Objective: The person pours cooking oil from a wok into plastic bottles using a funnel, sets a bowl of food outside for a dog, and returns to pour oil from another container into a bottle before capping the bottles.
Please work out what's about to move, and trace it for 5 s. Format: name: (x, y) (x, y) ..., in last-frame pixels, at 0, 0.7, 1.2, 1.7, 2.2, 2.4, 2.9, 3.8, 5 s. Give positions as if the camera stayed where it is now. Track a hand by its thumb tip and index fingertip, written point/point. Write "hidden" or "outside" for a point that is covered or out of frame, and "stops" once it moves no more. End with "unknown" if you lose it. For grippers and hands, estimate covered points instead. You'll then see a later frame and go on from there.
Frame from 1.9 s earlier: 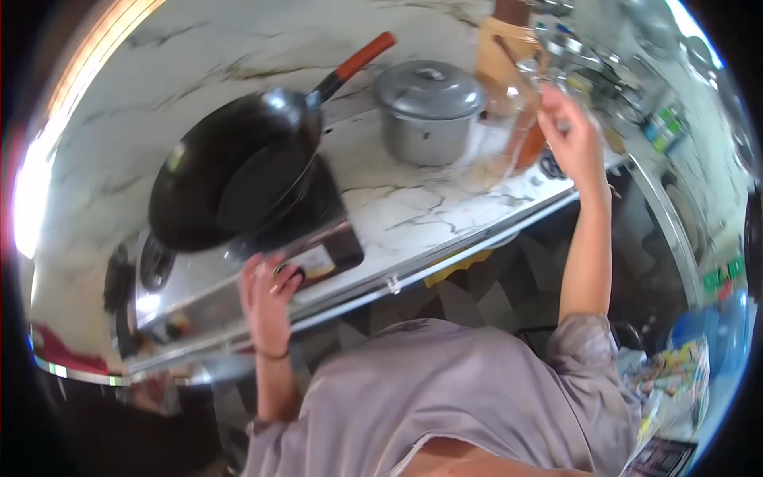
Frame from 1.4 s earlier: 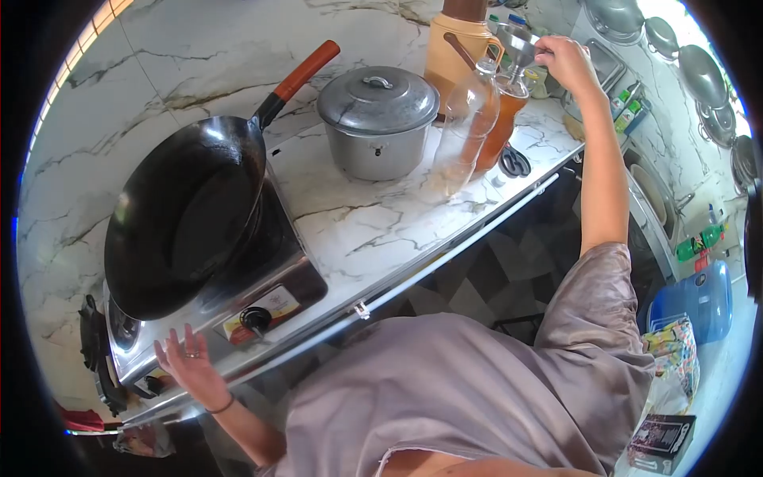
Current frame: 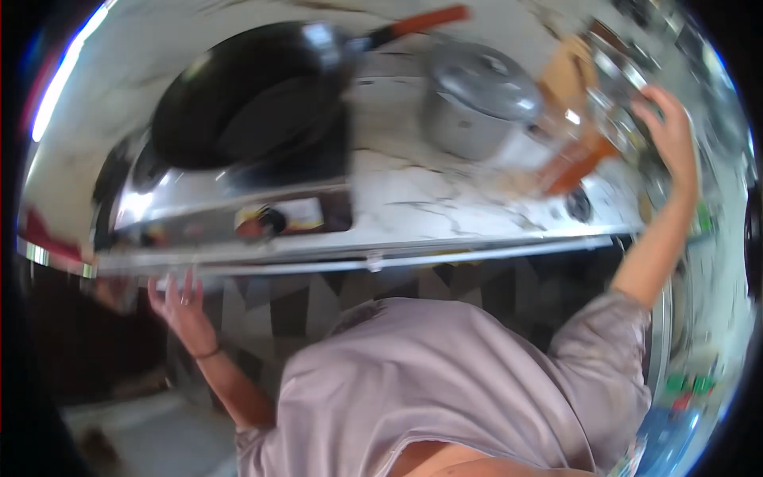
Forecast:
black wok with wooden handle: (253, 98) (253, 98) (253, 98) (253, 98) (253, 98) (253, 98) (253, 98) (253, 98) (237, 115)
dark brown door: (89, 346) (89, 346) (89, 346) hidden hidden hidden hidden hidden (692, 270)
left hand: (170, 282)/(153, 278) (111, 370)/(109, 367) (84, 312)/(80, 312) (65, 273)/(56, 282) (62, 271)/(54, 277) (64, 269)/(58, 277) (62, 257)/(61, 257) (124, 170)/(152, 162) (123, 213)/(132, 189)
right hand: (643, 107)/(646, 92) (120, 251)/(109, 237) (81, 273)/(79, 272) (86, 264)/(86, 261) (80, 264)/(80, 259) (84, 268)/(84, 263) (100, 304)/(101, 299) (210, 314)/(216, 297) (353, 38)/(350, 34)

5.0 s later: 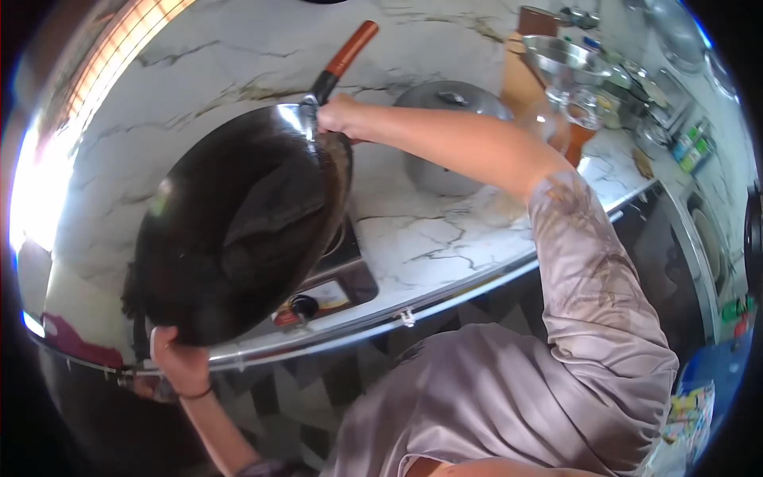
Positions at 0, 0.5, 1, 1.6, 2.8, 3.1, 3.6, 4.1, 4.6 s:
black wok with wooden handle: (244, 224) (265, 139) (412, 35) (455, 11) outside outside outside outside outside
left hand: (169, 328)/(171, 307) (81, 350)/(87, 296) unknown
right hand: (320, 125)/(317, 121) (404, 14)/(401, 3) outside outside outside outside outside outside (463, 2)/outside

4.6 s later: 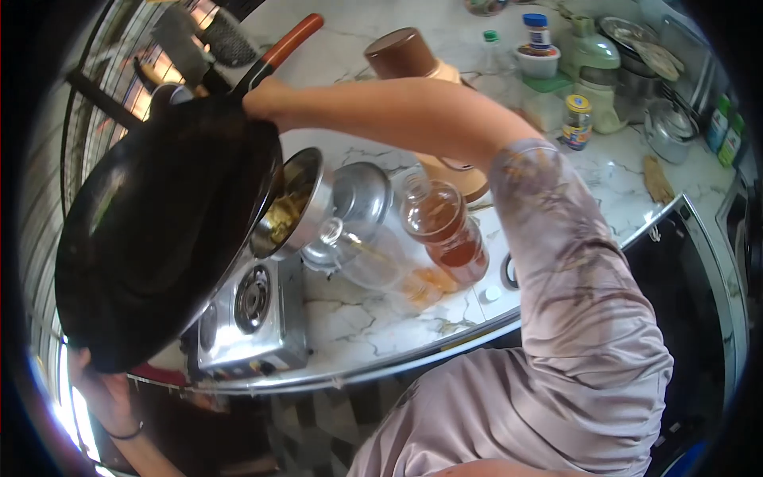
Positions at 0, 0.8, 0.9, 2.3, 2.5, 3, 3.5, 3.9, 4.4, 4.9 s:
black wok with wooden handle: (169, 227) (169, 241) (170, 240) (163, 233) (163, 232) (162, 231) (158, 227) (157, 222) (160, 227) (153, 230)
left hand: (80, 348)/(78, 321) (91, 355)/(85, 314) (91, 355)/(86, 315) (79, 348)/(75, 315) (78, 347)/(76, 314) (77, 346)/(74, 317) (72, 342)/(69, 315) (65, 337)/(63, 312) (72, 339)/(68, 311) (75, 338)/(74, 347)
right hand: (262, 128)/(257, 121) (241, 117)/(237, 114) (242, 116)/(238, 113) (247, 110)/(241, 105) stops

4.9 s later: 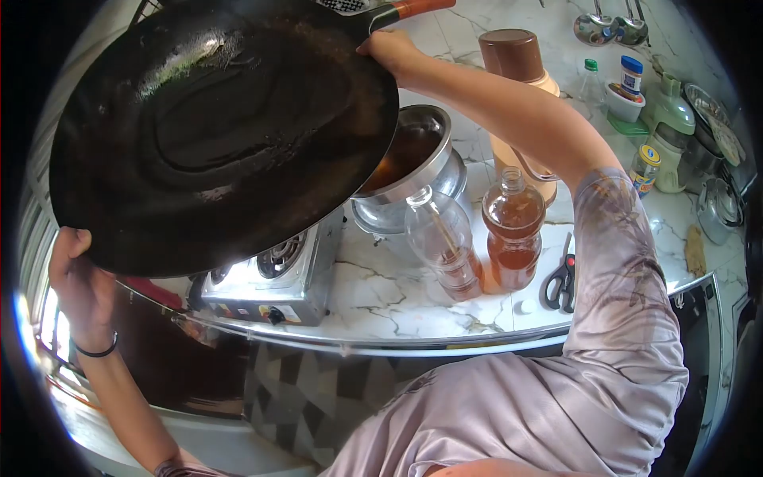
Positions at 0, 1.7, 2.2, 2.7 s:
black wok with wooden handle: (223, 134) hidden hidden (265, 239)

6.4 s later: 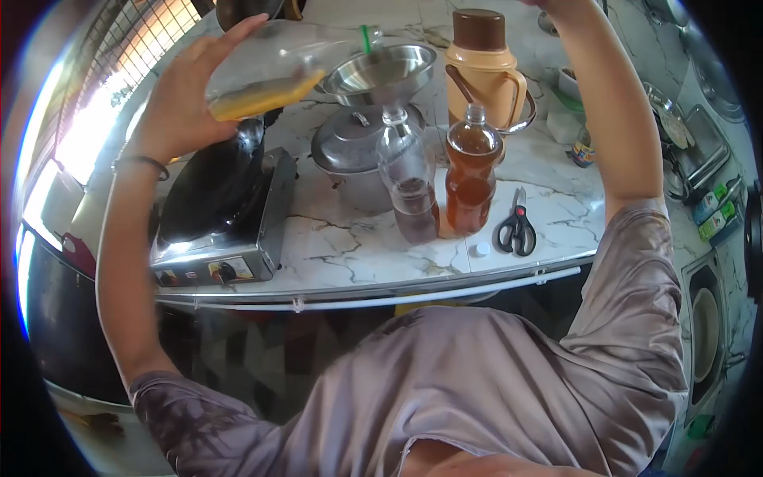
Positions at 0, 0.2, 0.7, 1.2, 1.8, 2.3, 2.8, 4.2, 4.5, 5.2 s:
clear plastic bottle with green neck ring: hidden (278, 85) (290, 66) (286, 51) (299, 58) (312, 52) (290, 27) (291, 20) (288, 32) (295, 189)
green bottle cap: hidden (467, 36) hidden hidden hidden (441, 29) (430, 39) (420, 41) (412, 36) (395, 30)

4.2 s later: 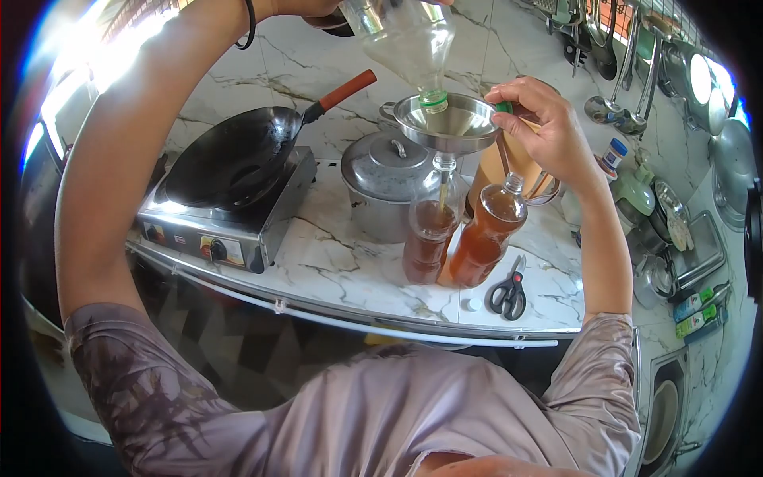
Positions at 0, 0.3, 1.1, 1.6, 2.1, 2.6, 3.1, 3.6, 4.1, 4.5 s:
curvy plastic bottle full of amber oil: (489, 231) (489, 231) (489, 231) (489, 231) (489, 231) (492, 228) (499, 217) (528, 210) (568, 209) (570, 207)
clear plastic bottle with green neck ring: (403, 38) (394, 48) (322, 196) (340, 213) stops
green bottle cap: (503, 107) (498, 100) (493, 92) (509, 147) (516, 183) (514, 173) (515, 176) (548, 170) (592, 174) (591, 172)
left hand: outside (362, 9)/outside (344, 226)/(305, 180) (346, 225)/(280, 180) (448, 288)/(455, 255) (487, 283)/(459, 231) (503, 262)/(476, 217) (527, 254)/(511, 208) (563, 247)/(555, 204) (562, 246)/(550, 201)
right hand: (501, 118)/(496, 99) (496, 111)/(491, 91) (495, 105)/(482, 78) (511, 126)/(497, 104) (532, 187)/(518, 175) (510, 182)/(518, 171) (516, 184)/(515, 171) (549, 176)/(546, 168) (592, 181)/(588, 171) (590, 168)/(592, 166)

